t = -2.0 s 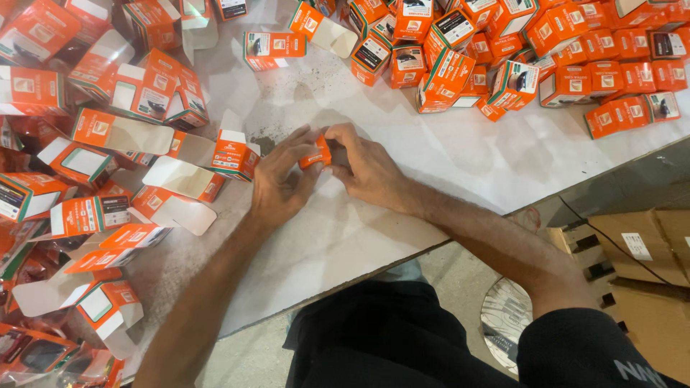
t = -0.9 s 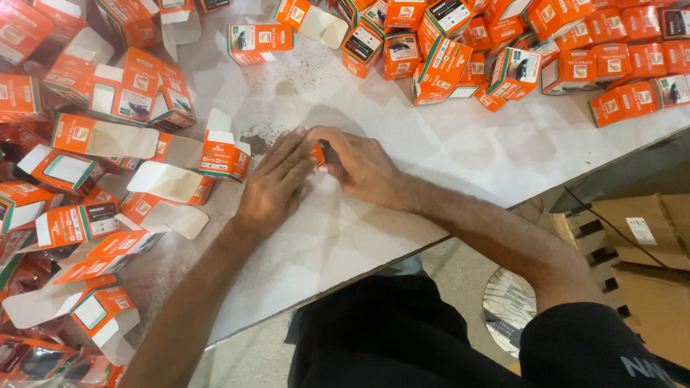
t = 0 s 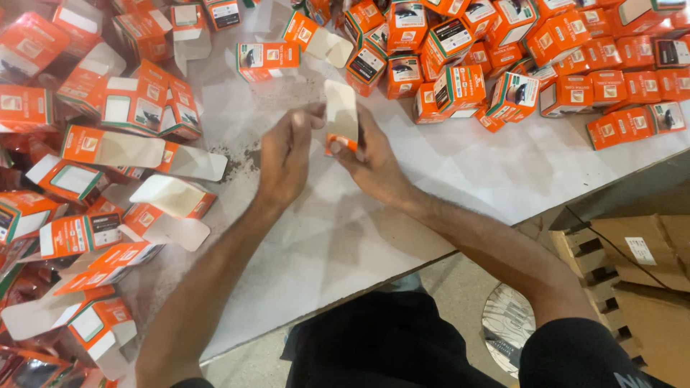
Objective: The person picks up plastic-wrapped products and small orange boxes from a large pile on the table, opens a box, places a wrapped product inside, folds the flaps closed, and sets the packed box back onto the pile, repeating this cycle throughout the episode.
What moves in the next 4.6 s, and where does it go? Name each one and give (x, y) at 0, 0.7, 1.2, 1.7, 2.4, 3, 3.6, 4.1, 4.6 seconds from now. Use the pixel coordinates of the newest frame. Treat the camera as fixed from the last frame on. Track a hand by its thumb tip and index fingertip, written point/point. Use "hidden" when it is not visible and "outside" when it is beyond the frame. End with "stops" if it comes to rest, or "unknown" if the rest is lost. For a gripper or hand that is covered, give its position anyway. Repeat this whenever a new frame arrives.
small orange box: (341, 124) (325, 144) (310, 169) (302, 169) (303, 174) (309, 173) (474, 23) hidden hidden
small orange box: (310, 36) (310, 36) (310, 36) (310, 36) (310, 36) (310, 36) (323, 92) (332, 132) (336, 142)
small orange box: (267, 58) (265, 60) (211, 137) (211, 137) (211, 137) (211, 137) (211, 137) (211, 137) hidden
left hand: (305, 114)/(310, 107) (275, 73)/(260, 45) (313, 179)/(310, 159) (301, 163)/(289, 148) (302, 167)/(302, 159) (312, 190)/(305, 175) (318, 123)/(325, 78) outside outside
right hand: (326, 149)/(335, 103) (326, 167)/(328, 124) (315, 195)/(314, 154) (316, 196)/(314, 148) (318, 193)/(312, 168) (317, 192)/(322, 157) (368, 113)/(380, 65) (330, 148)/(343, 109) (344, 167)/(340, 122)

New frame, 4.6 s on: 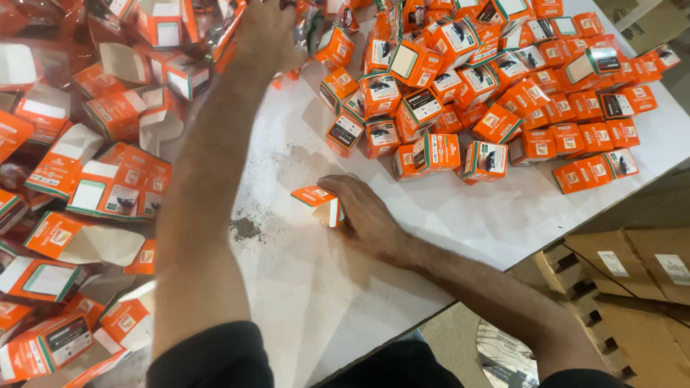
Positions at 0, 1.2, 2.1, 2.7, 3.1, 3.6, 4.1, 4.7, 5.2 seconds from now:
small orange box: (322, 206) (130, 284) (309, 257) (319, 253) (309, 261) (301, 268) (305, 264) (310, 269) (313, 261)
plastic-wrapped product: hidden (249, 167) (249, 167) (241, 231) (314, 264) (304, 257) (306, 255) hidden hidden
left hand: (314, 54)/(289, 9) (149, 270)/(59, 243) (170, 225)/(182, 204) (251, 262)/(226, 250) (315, 281)/(314, 260) (295, 247)/(303, 241) (288, 255)/(300, 247) (315, 280)/(306, 261) (300, 301)/(307, 278)
right hand: (330, 224)/(324, 184) (186, 276)/(148, 244) (309, 264)/(307, 215) (328, 268)/(328, 224) (319, 279)/(320, 244) (321, 287)/(322, 246) (332, 274)/(310, 251) (323, 279)/(328, 256) (328, 271)/(310, 250)

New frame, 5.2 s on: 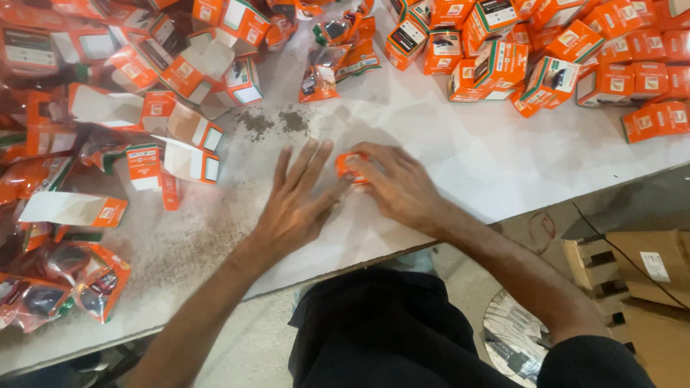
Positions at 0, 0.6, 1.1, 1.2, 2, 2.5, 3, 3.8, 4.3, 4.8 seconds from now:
small orange box: (351, 168) (441, 80) stops
small orange box: (194, 163) (367, 152) (363, 166) (359, 168) (352, 170) (354, 171) (345, 167) (343, 171) (348, 178) (350, 176)
plastic-wrapped product: (320, 75) (320, 75) (307, 128) (341, 182) (335, 179) (282, 166) (350, 182) (340, 174) hidden hidden
left hand: (333, 205)/(344, 180) (336, 127)/(330, 110) (308, 145)/(293, 124) (329, 187)/(330, 188) (315, 191)/(320, 187) (286, 185)/(281, 169) (353, 195)/(350, 171) (331, 189)/(346, 165) (345, 203)/(350, 177) (349, 204)/(352, 188)
right hand: (364, 183)/(352, 154) (356, 174)/(370, 129) (360, 193)/(372, 153) (361, 198)/(370, 158) (350, 201)/(373, 149) (352, 202)/(357, 177) (360, 196)/(366, 164) (357, 200)/(352, 168) (360, 197)/(366, 165) (359, 199)/(355, 185)

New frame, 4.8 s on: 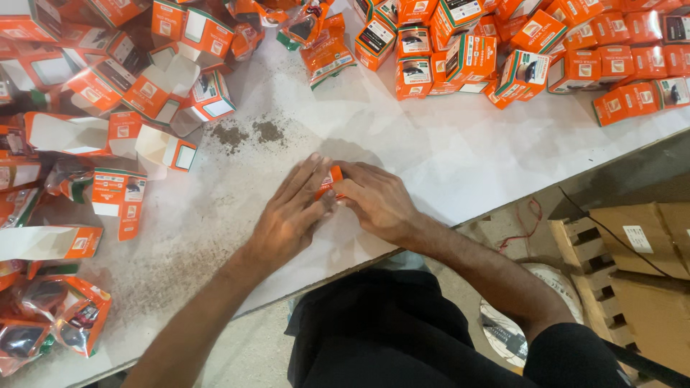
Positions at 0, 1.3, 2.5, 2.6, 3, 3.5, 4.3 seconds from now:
small orange box: (331, 181) (437, 107) stops
small orange box: (169, 149) (362, 157) (335, 172) (332, 173) (339, 171) (347, 180) (344, 177)
plastic-wrapped product: (327, 53) (328, 67) (335, 173) (334, 177) (339, 176) hidden hidden
left hand: (333, 209)/(334, 193) (326, 64)/(328, 43) (335, 173)/(320, 154) (334, 166)/(332, 160) (323, 171)/(330, 165) (347, 201)/(347, 181) (314, 191)/(322, 179)
right hand: (343, 203)/(338, 189) (364, 177)/(368, 138) (344, 199)/(359, 149) (344, 197)/(354, 156) (348, 196)/(346, 167) (353, 193)/(368, 164) (363, 189)/(353, 172)

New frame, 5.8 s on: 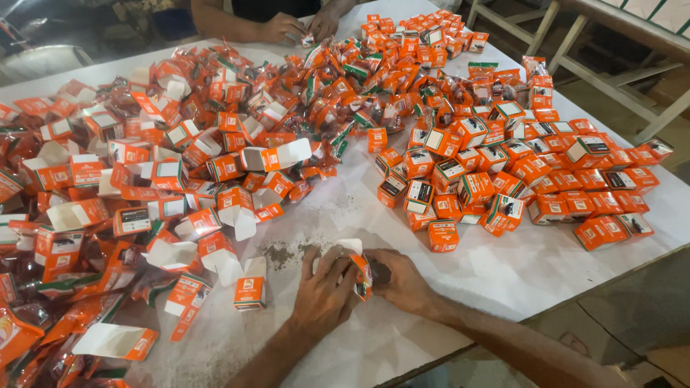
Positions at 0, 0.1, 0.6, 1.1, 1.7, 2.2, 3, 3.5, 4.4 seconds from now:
small orange box: (351, 264) (352, 267) (347, 264) (348, 263) (355, 268) (355, 271) (394, 215) stops
small orange box: (250, 288) (250, 288) (250, 288) (250, 288) (250, 288) (250, 288) (355, 254) (343, 264) (336, 267)
plastic-wrapped product: (361, 276) (355, 272) (348, 265) (347, 265) hidden hidden hidden hidden hidden
plastic-wrapped product: hidden hidden hidden hidden hidden hidden hidden (299, 232) (338, 273)
left hand: (363, 291)/(353, 268) (364, 289)/(350, 266) (346, 266)/(336, 250) (335, 259)/(344, 258) (355, 283)/(356, 262) (353, 297)/(356, 278) (308, 203)/(303, 187) (301, 239)/(294, 222) (340, 273)/(336, 256)
right hand: (364, 293)/(359, 257) (360, 291)/(359, 254) (356, 289)/(359, 248) (360, 282)/(350, 254) (361, 284)/(369, 252) (363, 289)/(353, 255) (355, 274)/(363, 233) (350, 282)/(349, 248) (353, 294)/(344, 253)

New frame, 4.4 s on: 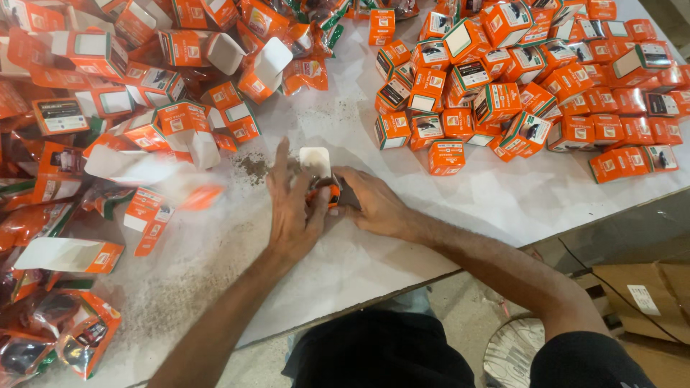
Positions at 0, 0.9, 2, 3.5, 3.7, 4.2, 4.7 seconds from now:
small orange box: (320, 183) (317, 187) (368, 127) (395, 126) stops
small orange box: hidden (315, 102) (315, 102) (325, 178) (326, 185) stops
plastic-wrapped product: (305, 75) (305, 75) (305, 75) (334, 191) (330, 188) (327, 184) hidden
left hand: (325, 192)/(320, 172) (314, 186)/(320, 180) (298, 169)/(295, 148) (333, 203)/(332, 183) (337, 204)/(328, 179) (324, 176)/(323, 174) (319, 178)/(317, 181)
right hand: (337, 212)/(330, 169) (338, 214)/(330, 193) (367, 162)/(374, 131) (341, 210)/(334, 175) (337, 212)/(333, 174) (340, 206)/(339, 166) (343, 207)/(332, 182)

